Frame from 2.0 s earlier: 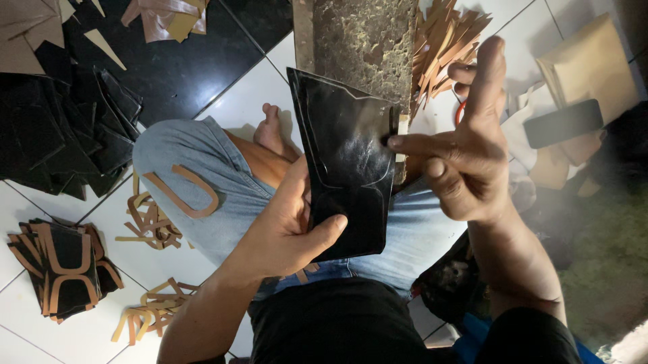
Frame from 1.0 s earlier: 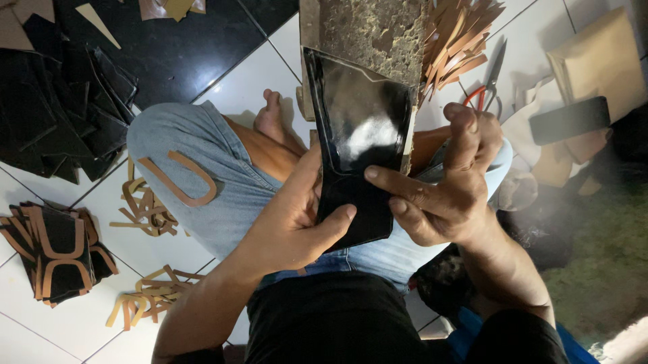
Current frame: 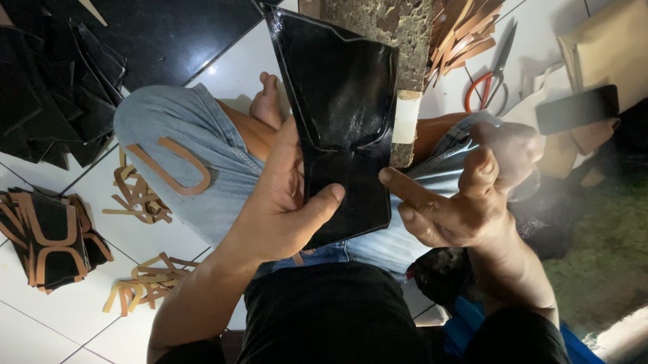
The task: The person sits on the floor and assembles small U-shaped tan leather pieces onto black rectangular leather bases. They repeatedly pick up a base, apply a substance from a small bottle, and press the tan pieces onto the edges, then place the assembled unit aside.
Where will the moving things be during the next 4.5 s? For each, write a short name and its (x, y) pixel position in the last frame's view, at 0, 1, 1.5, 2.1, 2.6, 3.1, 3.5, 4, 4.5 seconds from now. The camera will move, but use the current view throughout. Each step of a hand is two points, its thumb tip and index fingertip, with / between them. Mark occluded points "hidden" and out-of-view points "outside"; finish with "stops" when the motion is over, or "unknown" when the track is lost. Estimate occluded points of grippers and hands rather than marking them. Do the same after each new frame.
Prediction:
black leather base: (342, 131) (317, 115) (367, 93) (366, 105) stops
long U-shaped tan leather piece: (177, 169) (177, 169) (177, 169) (177, 169) (171, 175) (323, 188) (391, 115) (381, 96) (379, 95)
left hand: (342, 193)/(315, 110) (322, 166)/(280, 94) (348, 134)/(310, 67) (142, 186)/(136, 182) (171, 201)/(149, 202) (306, 219)/(306, 209) (364, 137)/(364, 130) (364, 108)/(354, 108) (362, 107)/(351, 109)
right hand: (401, 206)/(390, 193) (397, 226)/(386, 201) (451, 182)/(437, 153) (400, 159)/(414, 127) (405, 181)/(411, 163) (380, 220)/(396, 152) (419, 137)/(476, 83) (402, 119)/(462, 66) (399, 122)/(458, 71)

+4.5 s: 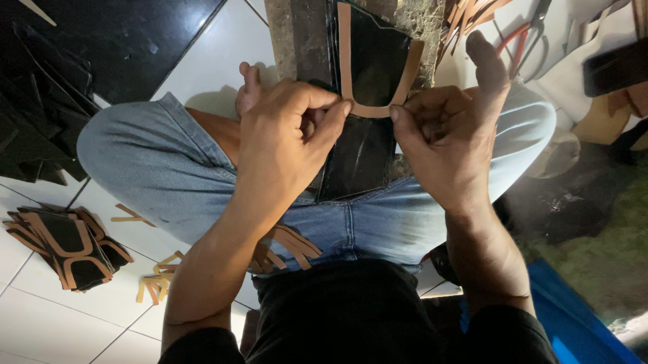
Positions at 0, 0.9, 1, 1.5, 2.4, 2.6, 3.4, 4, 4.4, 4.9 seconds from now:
long U-shaped tan leather piece: (375, 76) (373, 76) (373, 76) (370, 75) (363, 72) (360, 69) (344, 72) (351, 75) (345, 75) (361, 65)
left hand: (347, 106)/(333, 110) (353, 140)/(354, 114) (352, 141)/(352, 115) (352, 140)/(347, 113) (325, 116)/(329, 94) (329, 131)/(336, 108) (322, 129)/(323, 104) (336, 131)/(329, 113) (335, 129)/(328, 115) (348, 143)/(354, 115)
right hand: (398, 113)/(478, 50) (394, 115)/(467, 49) (393, 114)/(465, 48) (395, 113)/(467, 47) (363, 133)/(382, 83) (360, 133)/(374, 79) (333, 11)/outside (346, 6)/outside (330, 22)/outside (438, 27)/outside

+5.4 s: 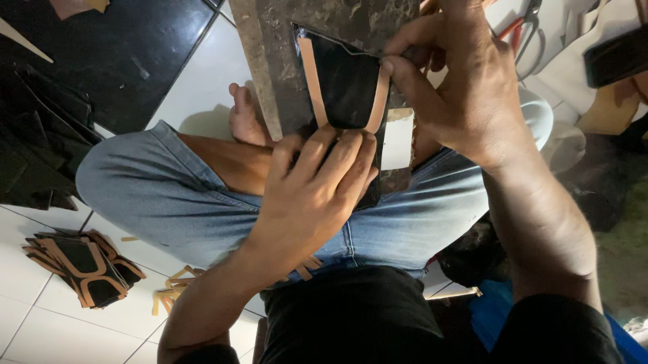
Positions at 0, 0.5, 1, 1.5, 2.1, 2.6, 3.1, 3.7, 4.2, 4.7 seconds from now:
long U-shaped tan leather piece: (347, 93) (348, 95) (348, 94) (364, 62) stops
short U-shaped tan leather piece: hidden hidden hidden hidden hidden hidden (204, 265) (325, 300) (385, 280) (373, 161)
left hand: (370, 171)/(365, 139) (381, 166)/(365, 156) (389, 161)/(362, 159) (250, 195)/(241, 190) (131, 270)/(137, 270) (162, 282)/(168, 285) (222, 261)/(222, 264) (322, 314)/(334, 305) (368, 275)/(375, 250) (350, 176)/(343, 158)
right hand: (399, 63)/outside (398, 65)/outside (401, 72)/(437, 13) (475, 102)/(516, 66) (292, 252)/(275, 239) (339, 213)/(338, 193) (328, 223)/(321, 211) (335, 310)/(363, 359) (424, 263)/(480, 211) (410, 140)/(473, 76)

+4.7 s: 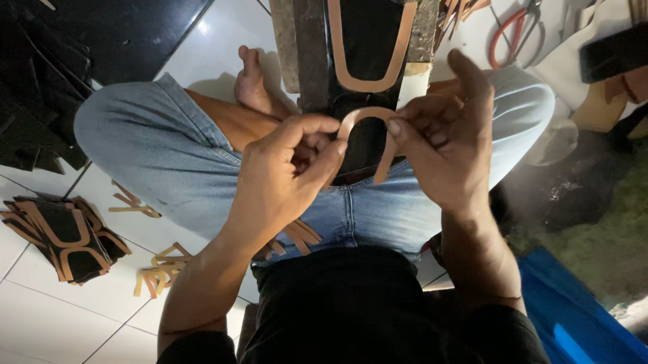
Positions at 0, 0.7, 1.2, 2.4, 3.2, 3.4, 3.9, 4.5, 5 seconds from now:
short U-shaped tan leather piece: (364, 138) (363, 127) (364, 127) (376, 126) (377, 133) (379, 134) (371, 115) (328, 127) (316, 130)
left hand: (343, 148)/(338, 131) (341, 130)/(333, 121) (346, 131)/(341, 116) (366, 128)/(372, 106) (369, 138)/(378, 109) (371, 137)/(375, 113) (370, 136)/(370, 122) (297, 179)/(285, 168) (300, 184)/(303, 191)
right hand: (399, 123)/(456, 64) (394, 110)/(456, 57) (395, 109)/(455, 55) (400, 159)/(449, 117) (393, 172)/(434, 128) (392, 172)/(431, 127) (385, 167)/(428, 121) (367, 122)/(388, 85) (325, 108)/(326, 60)

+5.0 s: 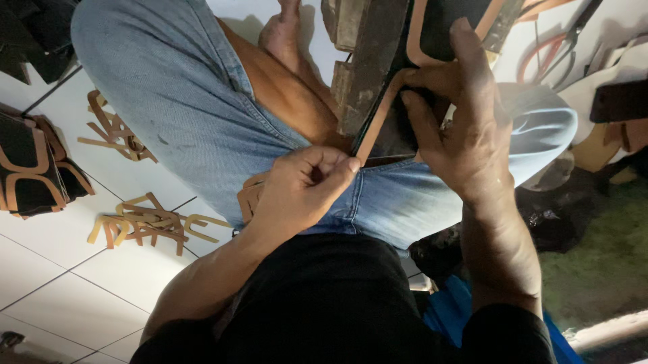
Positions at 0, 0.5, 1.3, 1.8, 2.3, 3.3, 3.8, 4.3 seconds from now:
black leather base: (430, 63) (430, 63) (430, 63) (430, 63) (430, 63) (421, 69) (443, 172) (434, 171)
long U-shaped tan leather piece: (446, 28) (446, 28) (446, 28) (446, 28) (446, 28) (444, 29) (507, 147) (368, 147)
short U-shaped tan leather piece: (395, 109) (393, 108) (401, 100) (398, 102) (427, 107) (402, 115) (383, 203) (504, 210)
left hand: (352, 165)/(349, 172) (353, 162)/(346, 173) (368, 144)/(355, 157) (367, 151)/(364, 158) (388, 120)/(415, 101) (345, 168)/(345, 120) (236, 240)/(346, 187) (389, 180)/(367, 196)
right hand: (409, 87)/(467, 31) (384, 101)/(455, 23) (379, 107)/(450, 33) (370, 135)/(445, 70) (473, 104)/(541, 69) (446, 154)/(531, 126) (488, 188)/(620, 140) (497, 242)/outside

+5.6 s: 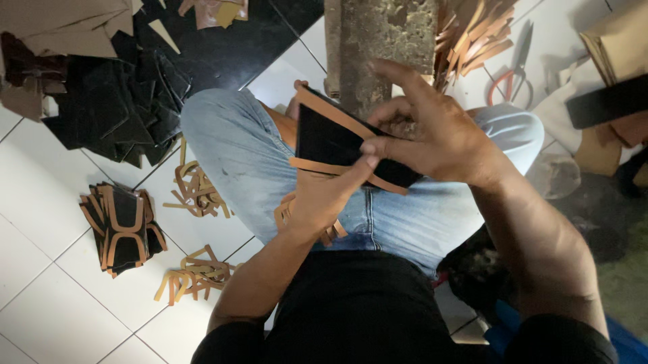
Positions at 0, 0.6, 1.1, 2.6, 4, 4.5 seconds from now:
black leather base: (354, 147) (368, 176) (353, 191) (122, 252) stops
long U-shaped tan leather piece: (334, 136) (354, 162) (340, 175) (123, 234) stops
short U-shaped tan leather piece: (393, 175) (395, 207) (371, 222) (119, 269) stops
black leather base: hidden hidden hidden (124, 142) (320, 141) (309, 136)
left hand: (373, 158)/(367, 143) (377, 191)/(372, 172) (334, 212)/(340, 210) (138, 152)/(125, 150) (316, 141)/(319, 110) (309, 139)/(314, 105)
right hand: (370, 143)/(378, 63) (367, 148)/(360, 76) (371, 160)/(354, 72) (480, 137)/(483, 123) outside outside/(428, 9)

